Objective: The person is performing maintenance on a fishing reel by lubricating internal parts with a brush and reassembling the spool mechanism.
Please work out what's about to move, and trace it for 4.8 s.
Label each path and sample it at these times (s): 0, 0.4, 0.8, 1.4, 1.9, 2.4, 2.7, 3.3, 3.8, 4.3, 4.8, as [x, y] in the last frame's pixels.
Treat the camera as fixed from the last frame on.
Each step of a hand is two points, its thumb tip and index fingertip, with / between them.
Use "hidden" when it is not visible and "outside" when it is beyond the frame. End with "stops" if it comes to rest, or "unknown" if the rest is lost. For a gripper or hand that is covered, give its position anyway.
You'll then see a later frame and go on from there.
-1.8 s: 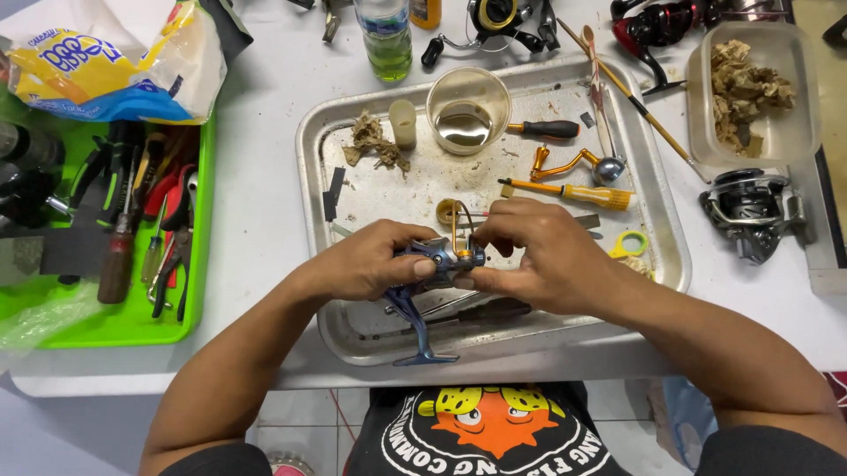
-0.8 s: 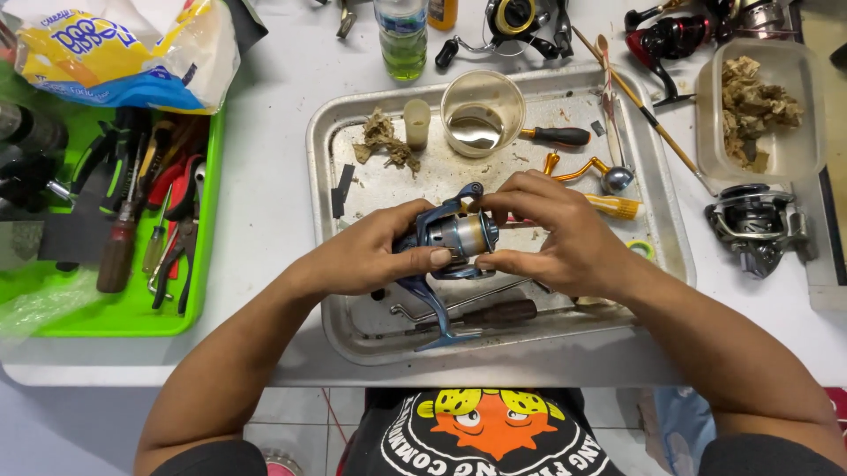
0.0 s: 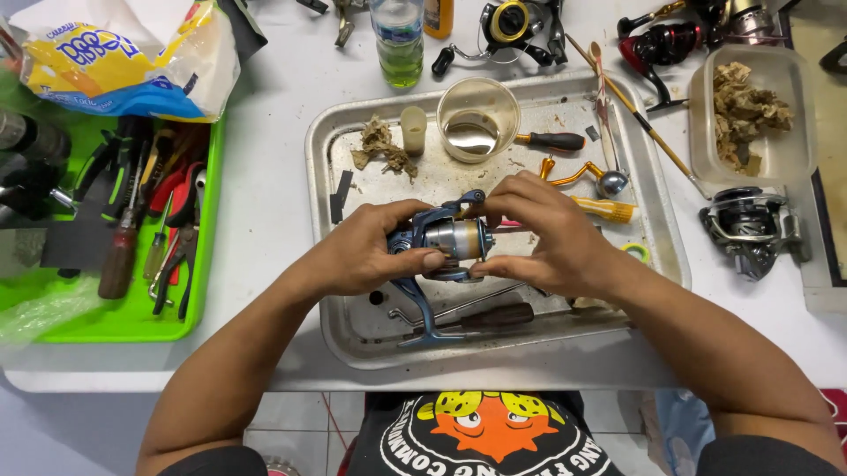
blue spinning fishing reel: [438, 243] [440, 239] [442, 233] [443, 235] [446, 234] [443, 239] [441, 242] [444, 233] [438, 223] stops
left hand: [441, 263]/[448, 225] [442, 256]/[444, 218] [450, 267]/[442, 213] [453, 268]/[444, 204] [452, 269]/[442, 209] [444, 267]/[444, 220] [444, 267]/[447, 216] [450, 262]/[443, 211] [449, 251]/[436, 203] [455, 248]/[440, 204] [464, 256]/[440, 206]
right hand: [466, 269]/[479, 225] [465, 264]/[475, 221] [476, 246]/[482, 234] [481, 242]/[499, 238] [478, 249]/[491, 235] [476, 263]/[478, 218] [480, 272]/[475, 211] [482, 255]/[477, 200] [486, 235]/[485, 185] [478, 244]/[477, 229] [473, 236]/[476, 235]

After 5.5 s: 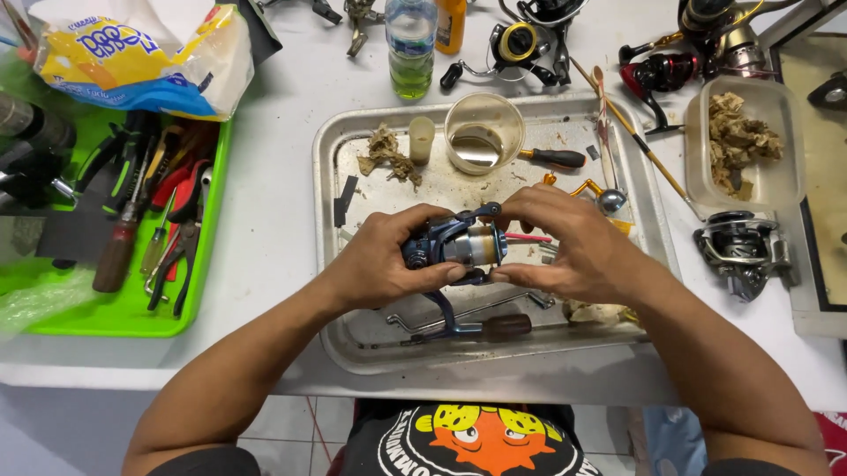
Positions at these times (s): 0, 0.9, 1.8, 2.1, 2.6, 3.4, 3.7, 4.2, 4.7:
blue spinning fishing reel: [451, 247] [450, 247] [454, 246] [460, 249] [466, 257] [457, 255] [457, 255] [453, 257] [452, 260]
left hand: [461, 275]/[458, 226] [457, 272]/[453, 228] [463, 283]/[455, 218] [464, 273]/[471, 230] [472, 295]/[469, 238] [466, 294]/[461, 223] [461, 293]/[464, 230] stops
right hand: [493, 270]/[490, 221] [483, 272]/[489, 233] [488, 244]/[502, 246] [497, 272]/[490, 225] [486, 254]/[517, 257] [486, 270]/[491, 245] [488, 285]/[489, 243] [479, 282]/[485, 249] [482, 287]/[503, 260]

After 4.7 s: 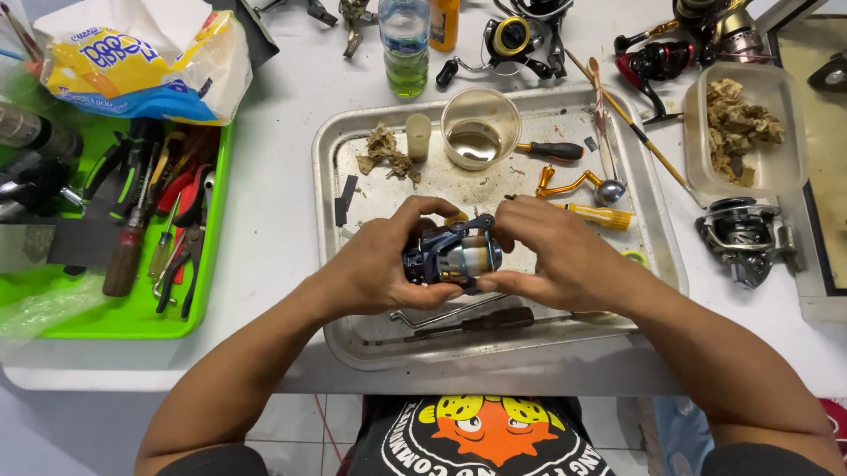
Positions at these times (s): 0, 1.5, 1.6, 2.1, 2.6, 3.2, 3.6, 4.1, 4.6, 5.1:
left hand: [458, 294]/[454, 210] [456, 287]/[449, 226] [461, 289]/[450, 225] [456, 278]/[442, 218] [464, 292]/[448, 224] [462, 296]/[446, 229] [460, 292]/[448, 232] [462, 293]/[453, 235] [452, 287]/[447, 229] [460, 294]/[454, 245]
right hand: [480, 281]/[501, 254] [482, 273]/[484, 231] [484, 262]/[490, 243] [483, 260]/[479, 213] [485, 261]/[491, 239] [489, 278]/[485, 236] [486, 269]/[482, 237] [478, 278]/[484, 252] [482, 282]/[483, 240] [481, 287]/[490, 257]

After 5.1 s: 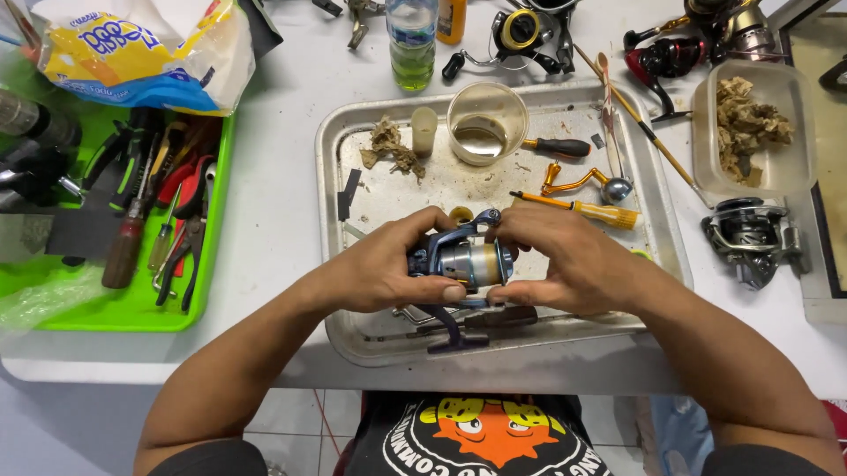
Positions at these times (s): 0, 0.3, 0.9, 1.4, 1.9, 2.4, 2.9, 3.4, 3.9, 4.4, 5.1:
blue spinning fishing reel: [458, 262] [459, 256] [455, 256] [454, 256] [455, 247] [458, 246] [471, 255] [474, 276] [473, 272] [470, 252] [463, 255]
left hand: [466, 292]/[460, 242] [470, 298]/[457, 225] [466, 292]/[458, 229] [461, 283]/[457, 235] [464, 283]/[463, 231] [468, 288]/[462, 207] [475, 302]/[469, 221] [472, 309]/[494, 221] [465, 296]/[484, 219] [468, 272]/[470, 203] [461, 276]/[471, 206]
right hand: [487, 285]/[497, 254] [489, 240]/[505, 272] [482, 289]/[495, 253] [482, 286]/[484, 250] [488, 269]/[484, 236] [493, 271]/[485, 229] [483, 284]/[496, 230] [486, 323]/[486, 253] [487, 307]/[488, 252] [469, 293]/[502, 233] [475, 279]/[461, 242]

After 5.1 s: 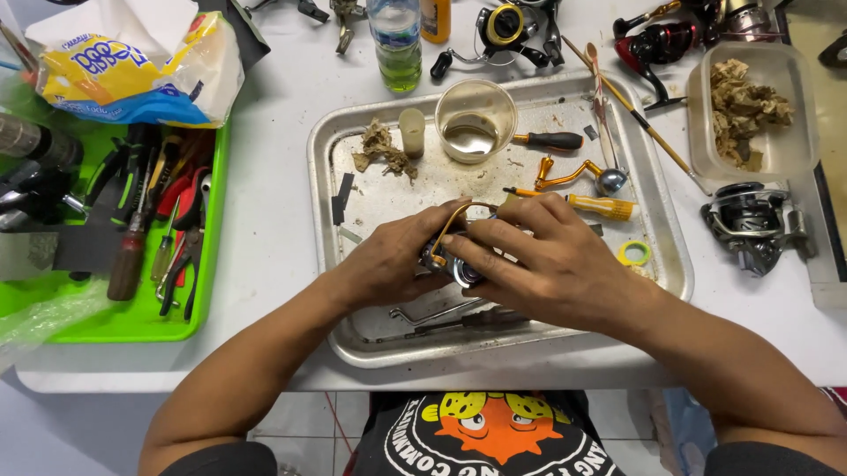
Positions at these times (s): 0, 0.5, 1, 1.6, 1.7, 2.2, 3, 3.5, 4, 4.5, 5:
blue spinning fishing reel: [454, 254] [453, 250] [461, 247] [466, 243] [459, 241] [451, 243] [448, 235] stops
left hand: [455, 274]/[461, 204] [457, 270]/[456, 200] [462, 271]/[459, 202] [468, 269]/[465, 206] [465, 264]/[464, 203] [455, 254]/[463, 192] [442, 235]/[451, 193] [440, 239]/[452, 200] [453, 240]/[462, 194] stops
right hand: [465, 277]/[449, 241] [445, 287]/[488, 236] [452, 268]/[507, 244] [465, 271]/[500, 238] [470, 276]/[482, 227] [470, 255]/[472, 223] [463, 249]/[470, 212] [473, 254]/[476, 209] [475, 243]/[473, 215] [473, 248]/[471, 214] [467, 257]/[473, 208]

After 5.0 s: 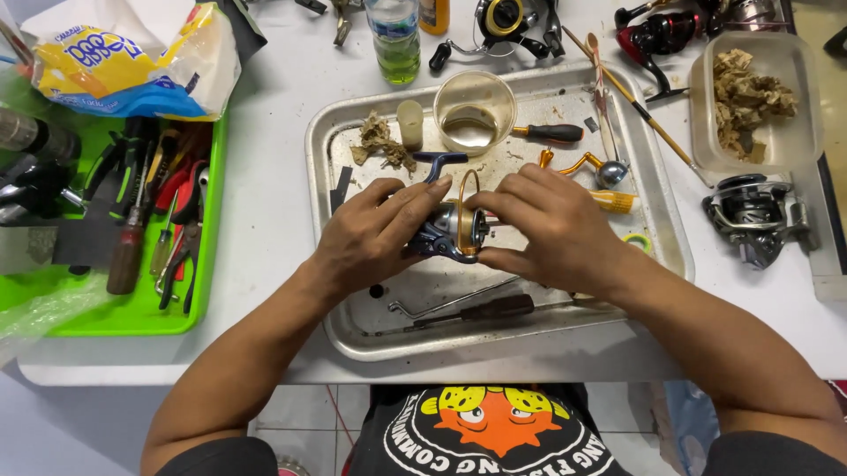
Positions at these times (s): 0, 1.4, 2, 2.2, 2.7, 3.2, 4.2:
left hand: [449, 238]/[453, 185] [451, 258]/[446, 204] [447, 251]/[449, 196] [450, 257]/[449, 195] [450, 257]/[449, 193] [454, 265]/[454, 200] [452, 267]/[452, 197]
right hand: [465, 249]/[471, 201] [485, 227]/[481, 245] [472, 241]/[483, 218] [475, 242]/[463, 206] [472, 246]/[465, 205] [470, 252]/[480, 219] [472, 254]/[466, 208]

